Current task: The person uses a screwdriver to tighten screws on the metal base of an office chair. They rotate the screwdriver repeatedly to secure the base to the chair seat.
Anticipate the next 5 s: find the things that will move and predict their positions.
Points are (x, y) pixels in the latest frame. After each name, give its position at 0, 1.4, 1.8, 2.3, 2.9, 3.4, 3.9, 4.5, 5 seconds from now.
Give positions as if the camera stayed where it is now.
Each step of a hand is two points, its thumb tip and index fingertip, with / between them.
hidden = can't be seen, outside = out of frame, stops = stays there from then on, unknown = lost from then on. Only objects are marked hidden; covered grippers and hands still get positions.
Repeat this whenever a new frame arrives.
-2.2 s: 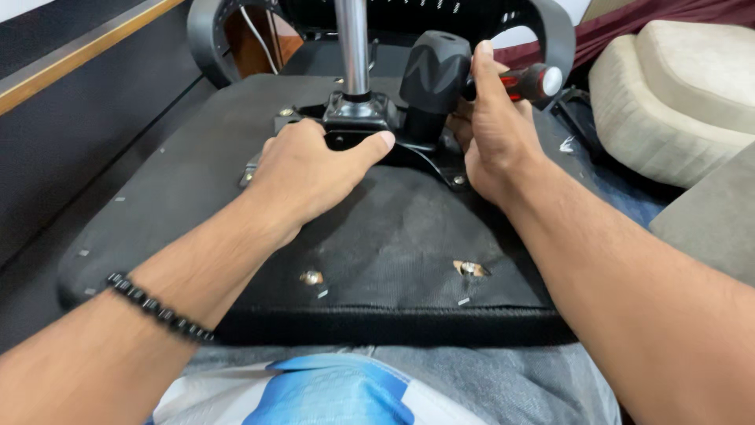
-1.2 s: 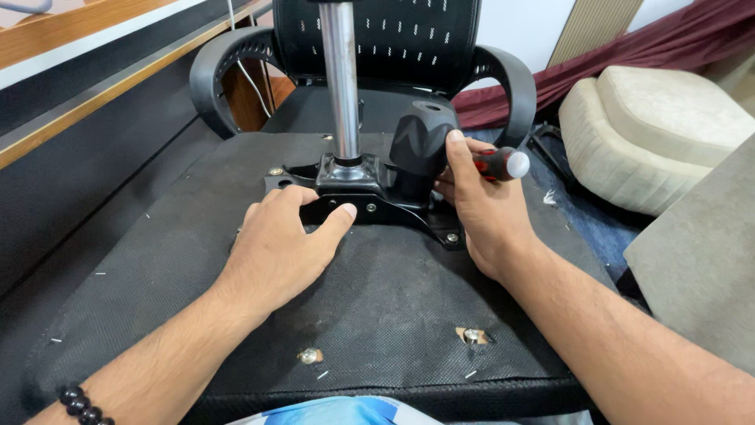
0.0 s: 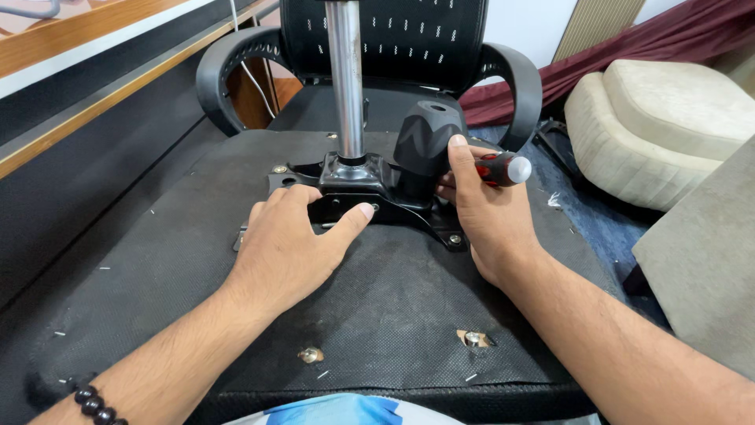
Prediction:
black chair seat with metal base: (356, 250) (357, 251) (355, 254) (354, 255) (352, 251) (354, 249) (351, 248) (349, 243) (343, 243)
black office chair with armrests: (377, 87) (377, 87) (377, 87) (377, 87) (377, 87) (369, 93) (368, 96) (358, 91) (353, 93)
left hand: (366, 218)/(330, 217) (353, 225)/(326, 211) (353, 224)/(316, 201) (352, 205)/(320, 230) (351, 209)/(321, 207) stops
right hand: (457, 142)/(444, 156) (455, 146)/(447, 158) (457, 146)/(447, 156) (453, 149)/(449, 159) (456, 149)/(453, 160) (458, 150)/(454, 158) (457, 155)/(453, 162) (453, 155)/(456, 165) (450, 158)/(456, 168)

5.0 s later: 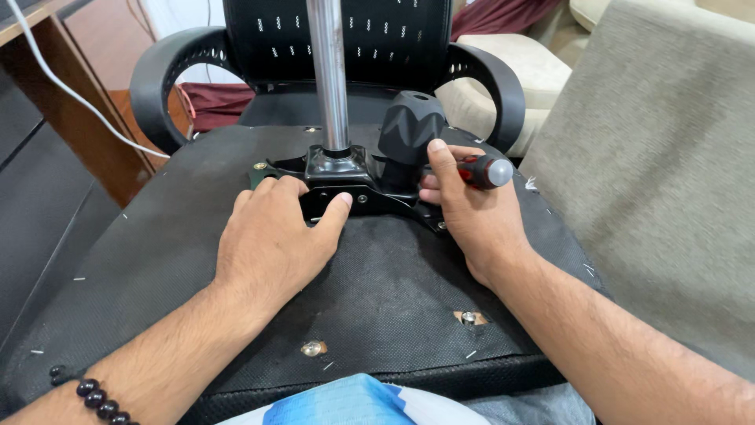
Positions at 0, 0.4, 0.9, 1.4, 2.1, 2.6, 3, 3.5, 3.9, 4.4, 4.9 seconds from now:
red and black screwdriver: (474, 171) (477, 176) (473, 173) (469, 173) (469, 174) (399, 247) (383, 254) (387, 254) (350, 262) (459, 189) (437, 200)
left hand: (342, 205)/(302, 202) (339, 207)/(302, 199) (338, 215)/(303, 208) (338, 212)/(306, 206) (339, 212)/(303, 205) (311, 191)/(288, 161) (305, 210)/(288, 169) (210, 184)/(211, 128) (258, 207)/(271, 184) (328, 225)/(333, 210) (303, 214)/(289, 199)
right hand: (435, 149)/(434, 159) (435, 154)/(433, 162) (430, 152)/(431, 160) (428, 154)/(429, 162) (429, 151)/(438, 155) (328, 239)/(355, 185) (319, 256)/(361, 216) (317, 257)/(354, 230) (310, 285)/(318, 221) (408, 165)/(401, 191) (376, 179)/(385, 211)

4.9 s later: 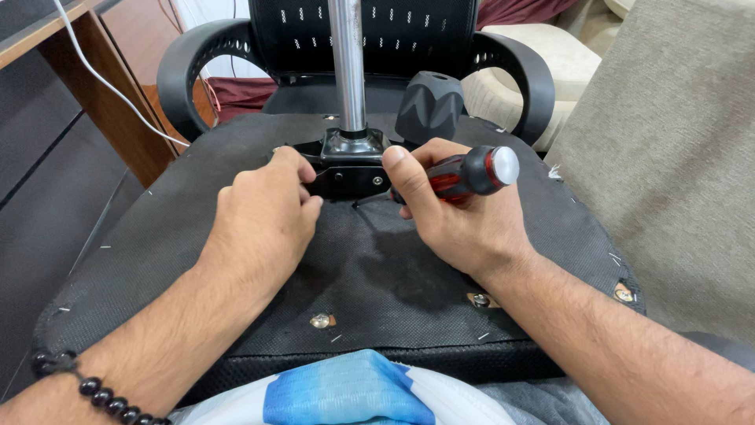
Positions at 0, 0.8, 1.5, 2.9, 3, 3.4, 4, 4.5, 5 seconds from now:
red and black screwdriver: (451, 179) (436, 185) (427, 189) (409, 205) (410, 205) (411, 207) (409, 210) (415, 207) (412, 219)
left hand: (316, 199)/(302, 184) (300, 210)/(284, 215) (303, 209)/(294, 216) (310, 206)/(291, 204) (307, 207)/(291, 206) (309, 206)/(290, 200) stops
right hand: (388, 158)/(397, 192) (375, 169)/(384, 193) (367, 175)/(382, 195) (351, 198)/(372, 204) (352, 196)/(373, 206) (352, 199)/(374, 204) (350, 202)/(374, 206) (350, 195)/(372, 198) (347, 209)/(373, 208)

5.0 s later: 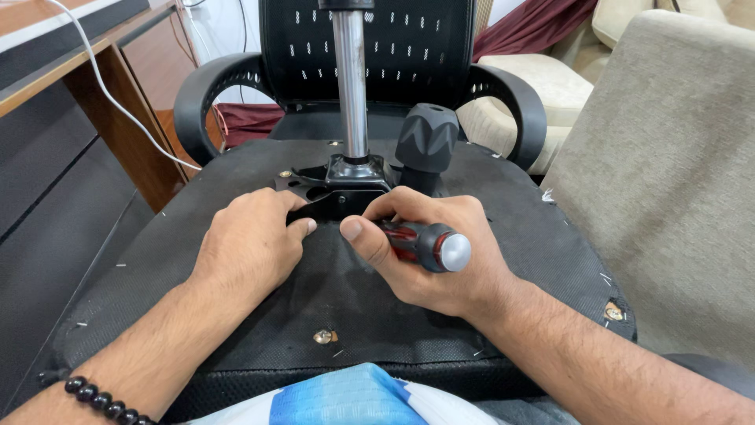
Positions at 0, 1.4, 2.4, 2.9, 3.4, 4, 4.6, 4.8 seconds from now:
red and black screwdriver: (410, 242) (369, 282) (374, 264) (369, 274) (373, 268) (368, 257) (359, 272) (340, 281)
small silver screw: hidden (311, 225) (310, 225) (312, 224) (312, 224) (318, 229) (324, 235) hidden
left hand: (312, 227)/(301, 219) (304, 223)/(309, 207) (302, 227)/(301, 201) (303, 230)/(302, 219) (300, 230)/(305, 218) (330, 238)/(328, 226) (334, 241)/(332, 222) (325, 254)/(331, 229)
right hand: (349, 233)/(374, 231) (327, 288)/(335, 253) (328, 270)/(337, 240) (324, 284)/(330, 248) (323, 278)/(333, 245) (340, 307)/(336, 221) (313, 304)/(370, 264) (317, 326)/(320, 246)

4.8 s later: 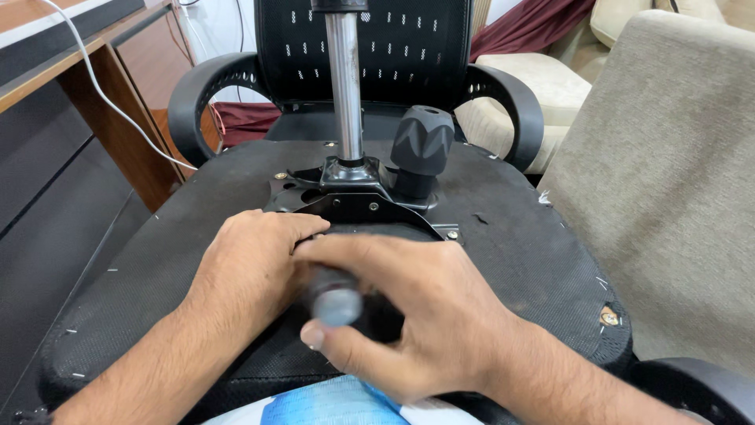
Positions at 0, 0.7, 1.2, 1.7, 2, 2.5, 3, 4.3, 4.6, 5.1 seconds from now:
red and black screwdriver: (332, 288) (359, 272) (367, 259) (359, 256) (365, 255) (356, 248) (357, 259) (326, 278) (325, 282) (319, 314)
left hand: (319, 259)/(326, 233) (329, 241)/(336, 233) (326, 238)/(326, 234) (322, 234)/(327, 224) (322, 233)/(328, 227) (318, 233)/(336, 227) (323, 233)/(331, 220) (315, 255)/(317, 249) (319, 270)/(323, 243) (310, 285)/(310, 258)
right hand: (307, 334)/(311, 253) (331, 294)/(336, 232) (334, 272)/(384, 244) (344, 274)/(358, 234) (326, 280)/(373, 239) (336, 274)/(363, 216) (345, 287)/(352, 231) (321, 306)/(307, 229) (308, 324)/(312, 247) (315, 340)/(287, 279)

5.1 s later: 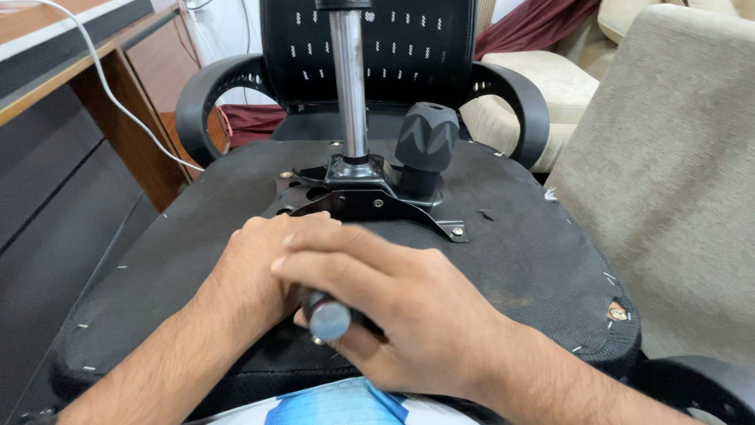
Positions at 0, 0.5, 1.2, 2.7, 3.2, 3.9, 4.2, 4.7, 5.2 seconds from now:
red and black screwdriver: (324, 307) (320, 294) (320, 294) (361, 250) (343, 269) (378, 242) (335, 281) (332, 281) (330, 284)
left hand: (314, 281)/(314, 254) (315, 259)/(324, 224) (315, 259)/(329, 229) (329, 236)/(327, 217) (323, 239)/(328, 218) (330, 237)/(331, 221) (325, 244)/(327, 221) (319, 244)/(326, 216) (319, 236)/(322, 225)
right hand: (320, 333)/(292, 271) (317, 332)/(301, 258) (318, 330)/(299, 254) (326, 275)/(370, 227) (322, 299)/(345, 235) (343, 244)/(366, 211) (291, 303)/(305, 283) (316, 312)/(302, 256) (310, 334)/(327, 270)

